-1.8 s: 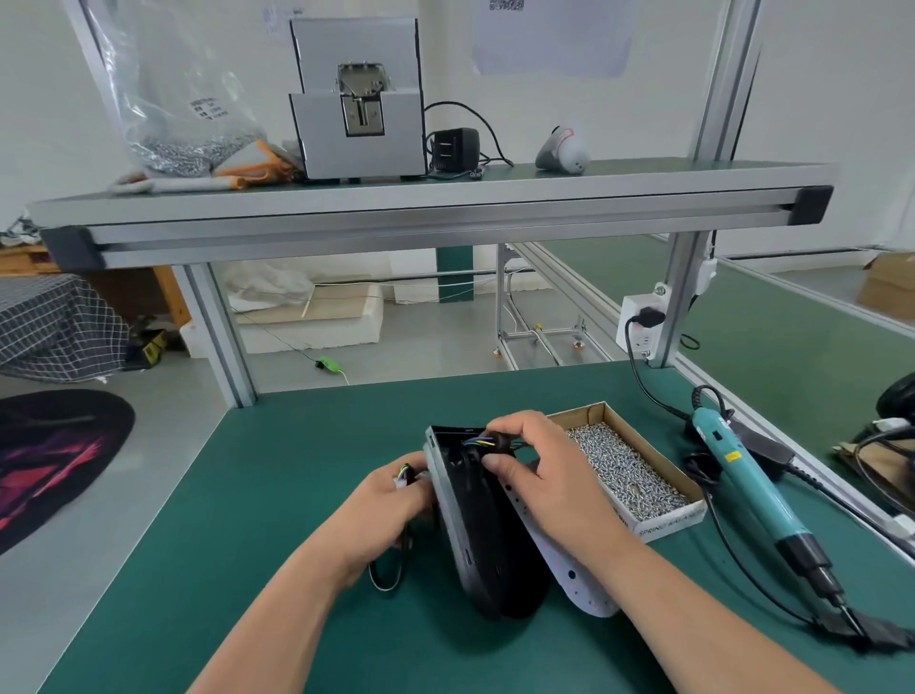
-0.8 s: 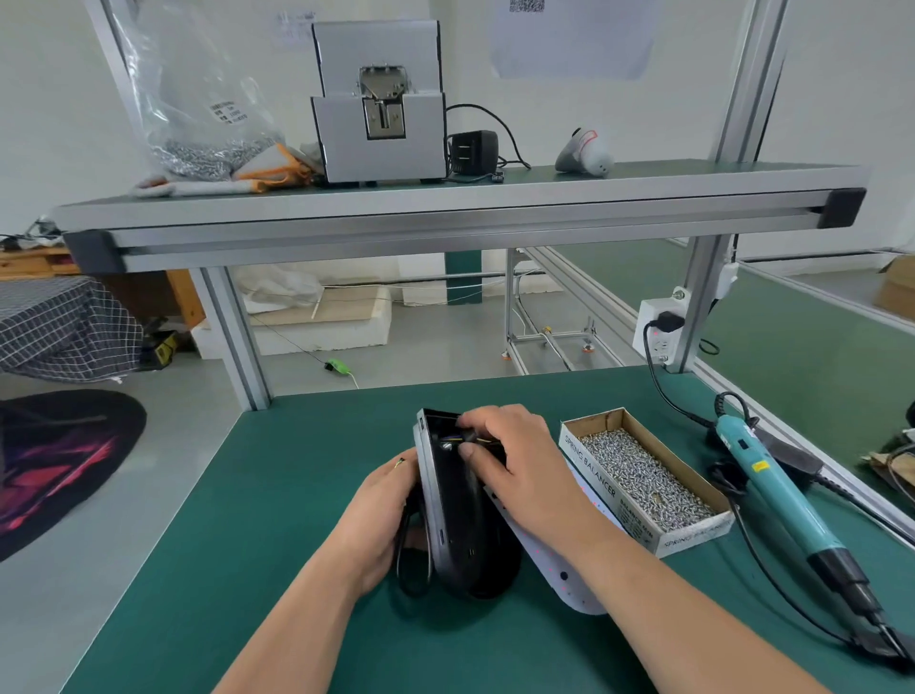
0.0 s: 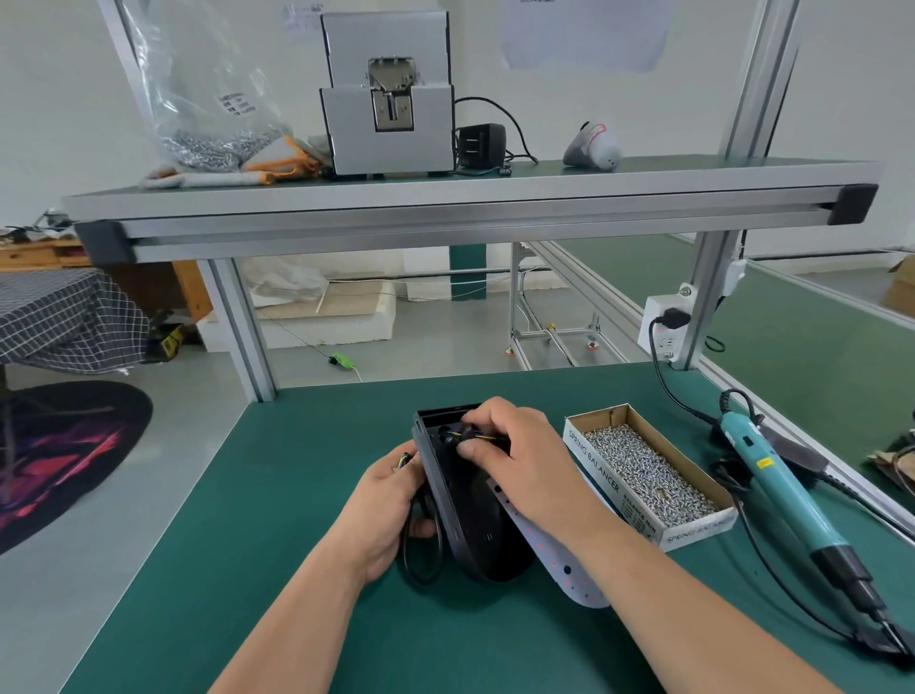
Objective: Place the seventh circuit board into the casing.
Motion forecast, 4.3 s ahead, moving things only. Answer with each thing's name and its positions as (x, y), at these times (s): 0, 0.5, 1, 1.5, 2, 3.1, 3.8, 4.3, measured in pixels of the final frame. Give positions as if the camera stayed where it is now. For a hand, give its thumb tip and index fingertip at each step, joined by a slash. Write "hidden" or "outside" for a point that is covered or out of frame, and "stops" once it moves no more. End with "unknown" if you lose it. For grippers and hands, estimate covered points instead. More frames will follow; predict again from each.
black plastic casing: (466, 501) (468, 499) (478, 507) (472, 504) (466, 502) (468, 500) (449, 487) (460, 485)
white LED circuit board: (555, 548) (559, 551) (556, 547) (553, 548) (547, 542) (534, 539) (523, 520) (507, 504)
left hand: (440, 450)/(455, 453) (440, 443)/(458, 447) (445, 445)/(463, 447) (444, 458)/(460, 450) (443, 452)/(460, 444) (435, 443)/(446, 435) (423, 438)/(435, 434) (445, 446)/(464, 431)
right hand: (465, 442)/(461, 422) (466, 429)/(464, 417) (465, 437)/(460, 438) (460, 434)/(454, 427) (473, 439)/(446, 429) (466, 433)/(456, 421) (505, 469)/(493, 471) (509, 442)/(482, 438)

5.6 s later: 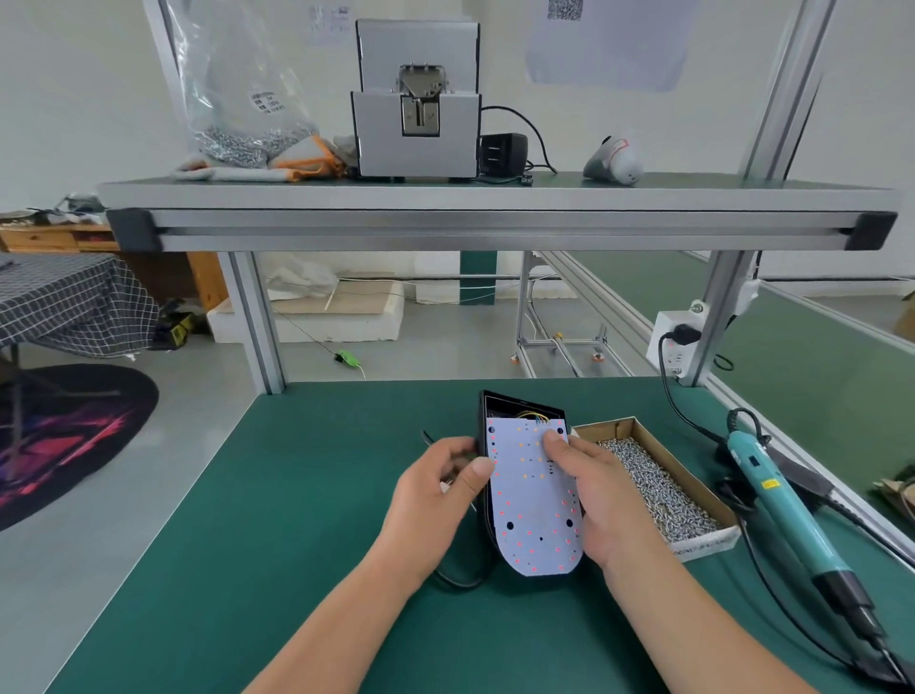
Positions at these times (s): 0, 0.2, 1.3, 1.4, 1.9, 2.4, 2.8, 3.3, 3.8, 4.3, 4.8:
black plastic casing: (520, 479) (519, 484) (511, 489) (512, 490) (517, 492) (518, 502) (508, 508) (490, 499) (496, 503) (501, 502) (508, 498)
white LED circuit board: (533, 495) (529, 491) (509, 489) (507, 490) (514, 494) (515, 505) (505, 509) (488, 500) (495, 505) (501, 504) (506, 499)
left hand: (481, 460)/(479, 444) (479, 464)/(477, 440) (490, 480)/(471, 446) (489, 480)/(473, 448) (489, 470)/(482, 452) (490, 477)/(485, 463) (485, 473)/(480, 464) (472, 467)/(468, 468) (474, 465)/(469, 475) (476, 463)/(473, 462) (464, 446)/(478, 459)
right hand: (543, 434)/(526, 446) (542, 430)/(528, 445) (526, 450)/(531, 435) (525, 450)/(556, 408) (549, 426)/(550, 389) (524, 468)/(506, 448) (533, 465)/(509, 454) (549, 417)/(529, 421) (523, 451)/(517, 433) (522, 459)/(518, 432) (526, 449)/(521, 431)

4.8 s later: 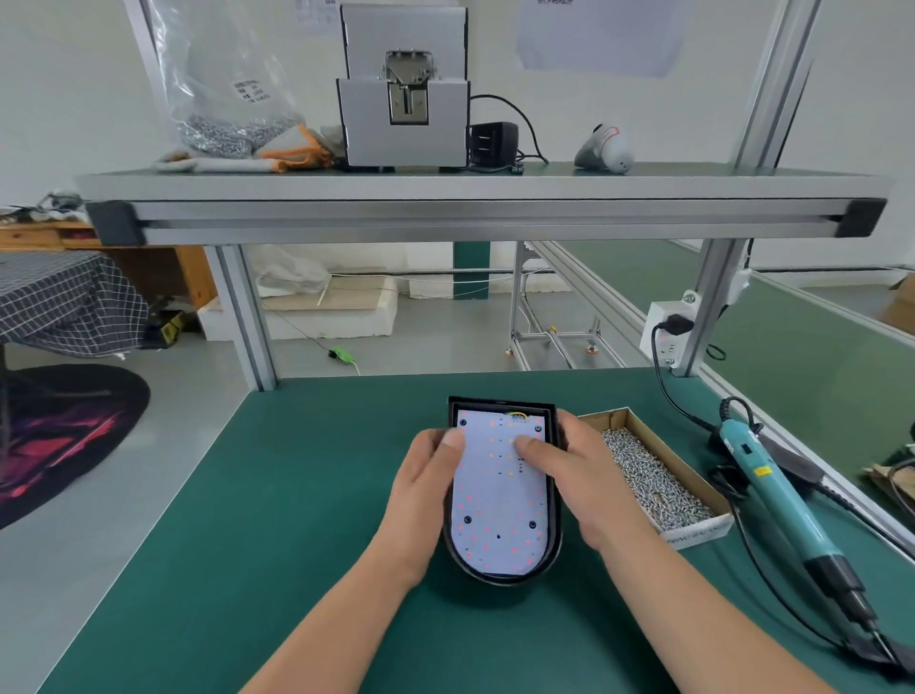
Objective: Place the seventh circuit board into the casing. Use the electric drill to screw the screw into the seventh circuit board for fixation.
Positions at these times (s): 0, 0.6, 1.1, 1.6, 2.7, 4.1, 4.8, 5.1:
black plastic casing: (502, 489) (536, 473) (503, 545) (508, 539) (526, 538) stops
white LED circuit board: (500, 491) (532, 476) (502, 548) (504, 542) (518, 526) stops
teal electric screwdriver: (788, 509) (788, 509) (788, 509) (788, 509) (791, 508) (821, 476) stops
left hand: (457, 439)/(472, 451) (451, 466)/(436, 481) (432, 475)/(434, 486) (451, 468)/(452, 440) (444, 440)/(435, 429) (644, 496)/(653, 513) (649, 496)/(658, 517) (636, 493)/(660, 507)
right hand: (520, 441)/(515, 423) (544, 442)/(536, 431) (517, 504)/(531, 490) (509, 492)/(523, 462) (752, 519)/(778, 502) (792, 471)/(772, 455) stops

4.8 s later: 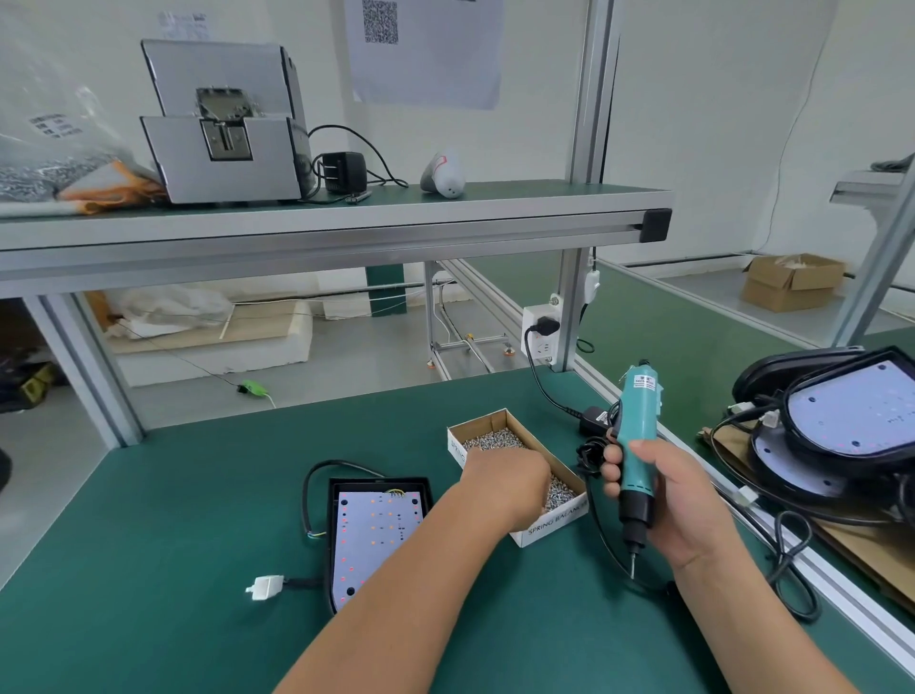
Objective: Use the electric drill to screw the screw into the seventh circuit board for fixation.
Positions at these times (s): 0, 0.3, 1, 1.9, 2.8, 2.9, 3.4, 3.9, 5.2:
teal electric screwdriver: (638, 449) (638, 450) (651, 442) (487, 439) (443, 453) (444, 453) (487, 436) (501, 433) (499, 434)
small silver screw: hidden hidden hidden (384, 491) hidden hidden hidden (417, 541) (424, 547)
left hand: (519, 491)/(527, 508) (505, 490)/(522, 500) (516, 441)/(523, 445) (382, 509)/(387, 501) (317, 495)/(335, 488) (336, 505)/(359, 500) (372, 531)/(385, 522) (389, 553)/(399, 546) (396, 558)/(401, 549)
right hand: (623, 447)/(610, 435) (623, 447)/(610, 433) (634, 440)/(621, 423) (480, 457)/(464, 429) (438, 457)/(433, 433) (439, 455)/(436, 431) (481, 415)/(470, 399) (496, 400)/(494, 394) (483, 410)/(485, 402)

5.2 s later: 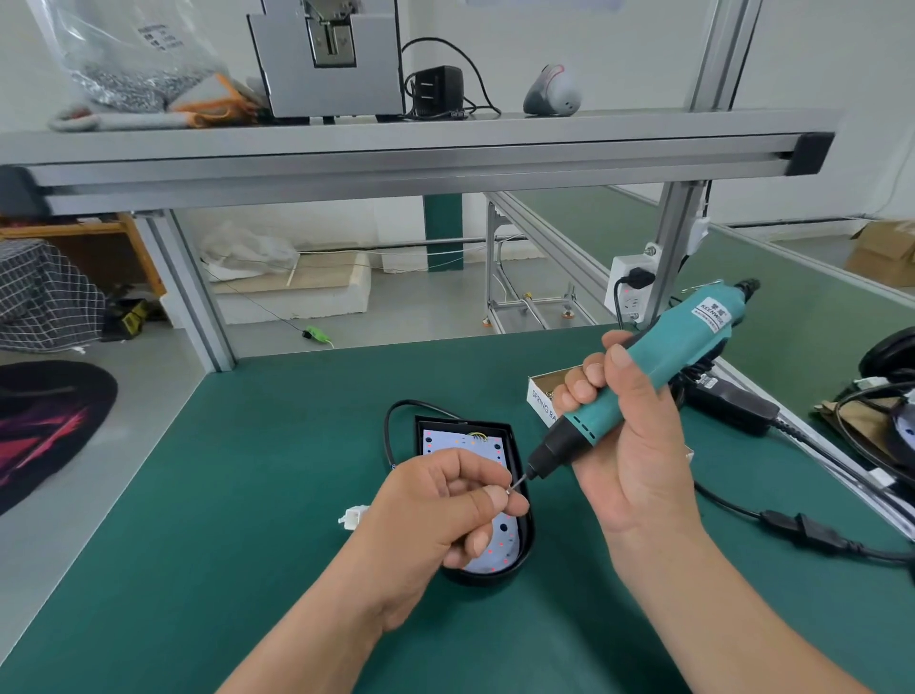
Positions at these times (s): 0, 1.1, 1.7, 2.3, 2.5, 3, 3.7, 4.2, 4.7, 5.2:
white LED circuit board: (492, 527) (492, 527) (451, 509) (451, 506) (447, 507) (455, 509) (471, 512) stops
teal electric screwdriver: (640, 372) (617, 392) (567, 409) (545, 405) (534, 408) (555, 399) (602, 391) (627, 382) (637, 378) (629, 380)
small silver screw: (509, 491) (498, 504) (465, 538) (450, 549) (446, 553) (455, 556) stops
left hand: (491, 497)/(495, 489) (418, 443)/(430, 455) (436, 490)/(392, 501) (431, 497)/(398, 497) (429, 496)/(398, 496) (438, 500)/(398, 500) (419, 433)/(426, 447) (451, 470)/(458, 468) (476, 487)/(490, 475) (486, 501)/(497, 486)
right hand: (600, 351)/(601, 344) (578, 365)/(585, 367) (521, 396)/(533, 384) (486, 424)/(492, 399) (472, 431)/(482, 413) (493, 429)/(492, 390) (561, 384)/(564, 364) (585, 365)/(589, 345) (601, 353)/(604, 340) (589, 361)/(592, 344)

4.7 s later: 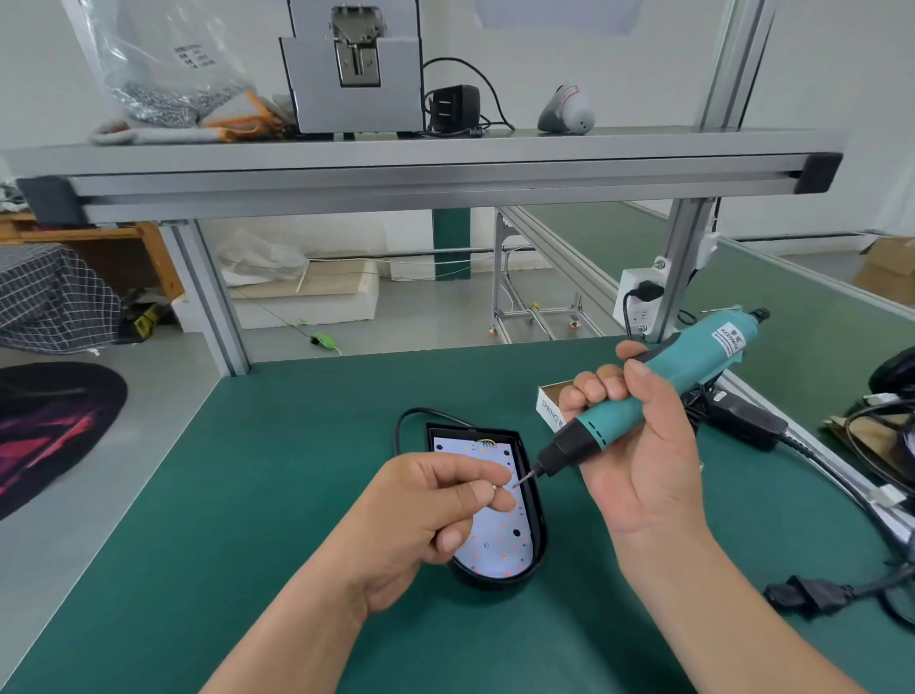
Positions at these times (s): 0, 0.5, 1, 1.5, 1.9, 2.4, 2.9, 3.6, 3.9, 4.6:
teal electric screwdriver: (649, 389) (641, 391) (637, 390) (638, 392) (636, 399) (656, 389) (631, 387) (588, 377) (596, 381) (616, 393)
small silver screw: (497, 488) (507, 496) (503, 485) (502, 485) (506, 486) (523, 466) (519, 483) (514, 483) (516, 486) hidden
left hand: (489, 492)/(503, 481) (500, 507)/(510, 492) (485, 491)/(491, 481) (482, 487)/(491, 477) (477, 486)/(497, 459) (450, 493)/(425, 483) (448, 515)/(446, 494) (446, 512)/(443, 495) (445, 515)/(440, 499) (391, 480)/(400, 438)
right hand: (613, 364)/(617, 351) (602, 371)/(605, 355) (613, 363)/(602, 359) (619, 368)/(601, 360) (621, 369)/(604, 370) (626, 358)/(628, 365) (589, 374)/(601, 370) (531, 391)/(543, 380) (542, 396)/(546, 376) (573, 383)/(574, 373)

